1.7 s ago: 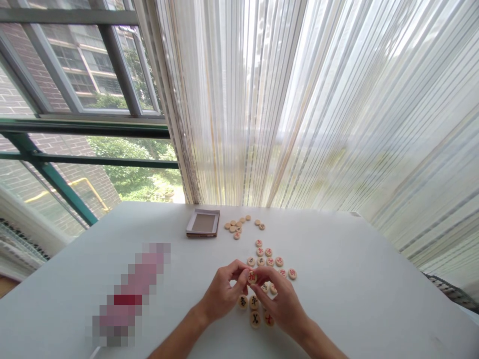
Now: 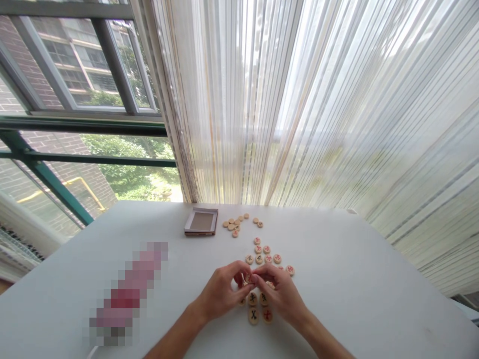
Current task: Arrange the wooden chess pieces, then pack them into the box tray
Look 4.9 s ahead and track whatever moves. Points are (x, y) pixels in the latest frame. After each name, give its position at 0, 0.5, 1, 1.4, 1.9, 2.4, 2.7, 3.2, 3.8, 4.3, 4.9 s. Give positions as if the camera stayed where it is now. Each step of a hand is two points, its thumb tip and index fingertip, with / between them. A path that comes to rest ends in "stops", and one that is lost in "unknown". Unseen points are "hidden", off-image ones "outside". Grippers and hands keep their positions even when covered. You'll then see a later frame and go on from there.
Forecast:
round wooden chess piece with red character: (251, 279) (249, 273) (238, 281) (231, 286) stops
round wooden chess piece with red character: (235, 233) (235, 233) (235, 233) (235, 233) (235, 233) (235, 233) (235, 233) (234, 230) (233, 232) (251, 277) (248, 275)
left hand: (253, 286)/(253, 279) (251, 275)/(251, 272) (234, 275)/(231, 274) (235, 280)/(232, 280) (235, 278)/(235, 279) (228, 253)/(230, 255) (225, 245)/(227, 245) (240, 229)/(237, 225) (239, 236)/(239, 235) (253, 281)/(254, 273) (252, 283)/(251, 272)
right hand: (254, 276)/(251, 278) (254, 278)/(249, 273) (261, 269)/(257, 268) (261, 270)/(257, 270) (262, 268)/(258, 268) (292, 240)/(288, 241) (291, 239)/(287, 241) (290, 240)/(286, 241) (289, 240)/(285, 242) (253, 279)/(253, 278) (255, 277)/(251, 274)

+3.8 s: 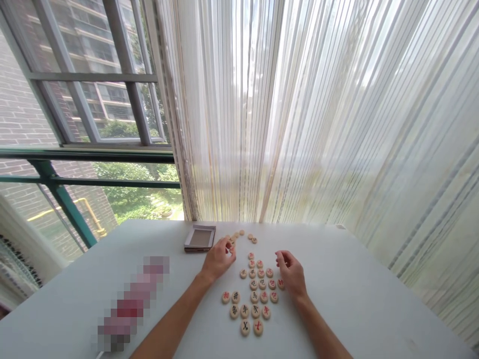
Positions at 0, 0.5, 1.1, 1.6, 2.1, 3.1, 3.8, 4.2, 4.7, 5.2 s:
round wooden chess piece with red character: (228, 246) (242, 285) (240, 283) (242, 283) (242, 286) (233, 270) (242, 285) (241, 290) (242, 285) (240, 280)
left hand: (234, 250)/(234, 249) (244, 290)/(245, 283) (243, 291)/(243, 283) (241, 289)/(246, 277) (243, 295)/(246, 284) (233, 276)/(233, 267) (242, 288)/(244, 285) (243, 290)/(240, 292) (243, 288)/(245, 284) (239, 283)/(241, 278)
right hand: (279, 252)/(276, 255) (244, 287)/(244, 287) (246, 285)/(242, 283) (246, 286)/(245, 283) (243, 289)/(245, 286) (278, 254)/(275, 255) (244, 291)/(243, 287) (240, 300)/(242, 296) (245, 293)/(244, 287) (253, 282)/(250, 277)

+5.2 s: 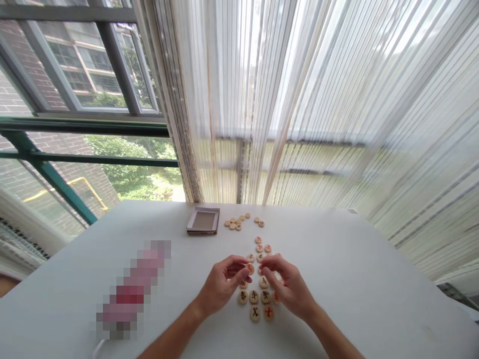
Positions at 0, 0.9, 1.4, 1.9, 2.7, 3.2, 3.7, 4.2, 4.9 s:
round wooden chess piece with red character: (250, 268) (253, 275) (254, 282) (252, 275) (252, 273) (251, 280) (252, 278) stops
left hand: (249, 271)/(250, 265) (255, 284)/(256, 271) (256, 288)/(256, 284) (254, 283)/(254, 274) (253, 278)/(253, 270) (254, 280)/(253, 279) (248, 274)/(255, 274) (252, 280)/(253, 269) (253, 281)/(254, 271)
right hand: (265, 270)/(260, 265) (255, 278)/(254, 275) (255, 279)/(257, 282) (258, 276)/(255, 273) (257, 277)/(253, 274) (253, 288)/(252, 284) (256, 287)/(256, 281) (256, 281)/(256, 275) (259, 276)/(256, 273)

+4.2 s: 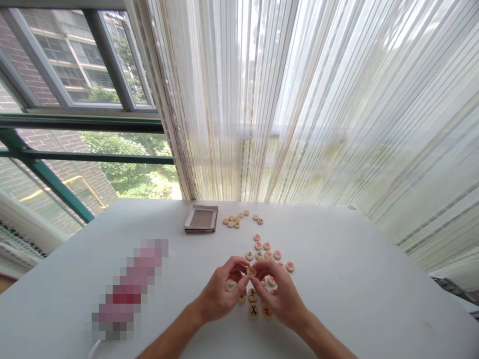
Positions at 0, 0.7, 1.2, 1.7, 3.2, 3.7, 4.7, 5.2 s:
round wooden chess piece with red character: (251, 271) (251, 273) (253, 278) (266, 255) (267, 253) (258, 265) (253, 280) (253, 280)
left hand: (250, 278)/(251, 267) (251, 279)/(253, 269) (254, 284)/(257, 276) (233, 273)/(245, 273) (251, 295)/(260, 293) (248, 276)/(252, 269) (243, 278)/(246, 279) (244, 277)/(247, 279)
right hand: (254, 280)/(254, 273) (257, 275)/(254, 271) (253, 279)/(254, 275) (267, 261)/(263, 256) (269, 257)/(266, 254) (261, 268)/(257, 265) (255, 277)/(253, 280) (254, 277)/(251, 280)

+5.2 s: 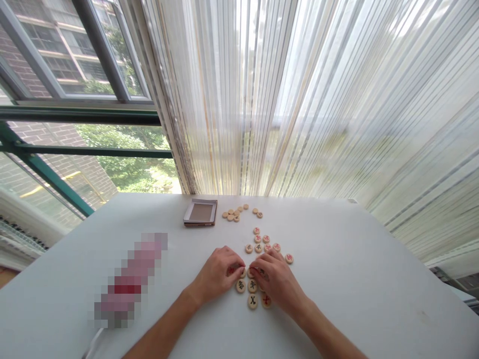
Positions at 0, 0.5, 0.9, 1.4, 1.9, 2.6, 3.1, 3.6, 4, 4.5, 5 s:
left hand: (242, 269)/(245, 270) (242, 269)/(246, 270) (242, 269)/(247, 270) (242, 269)/(246, 270) (238, 271)/(250, 267) (234, 272)/(252, 269) (236, 261)/(243, 258) (242, 270)/(246, 268) (242, 268)/(245, 266) (231, 230)/(235, 219) (229, 233)/(235, 226)
right hand: (253, 269)/(250, 272) (253, 269)/(250, 273) (253, 268)/(251, 272) (256, 265)/(254, 269) (277, 242)/(273, 244) (289, 229)/(284, 233) stops

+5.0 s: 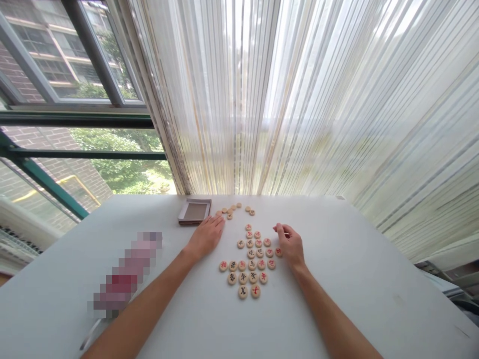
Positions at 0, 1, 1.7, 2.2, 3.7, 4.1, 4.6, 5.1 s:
round wooden chess piece with black character: (222, 216) (240, 250) (242, 253) (242, 249) (261, 233) (261, 236) (258, 236) (242, 248)
left hand: (222, 230)/(228, 224) (241, 256)/(242, 250) (242, 255)/(243, 251) (243, 258)/(243, 247) (229, 239)/(230, 238) (230, 240)/(232, 240) (231, 241)/(233, 242) (239, 248)/(241, 247)
right hand: (280, 224)/(274, 229) (245, 261)/(237, 252) (247, 262)/(240, 249) (248, 258)/(242, 243) (264, 236)/(262, 228) (262, 237)/(263, 237) (264, 235)/(258, 231) (248, 252)/(243, 245)

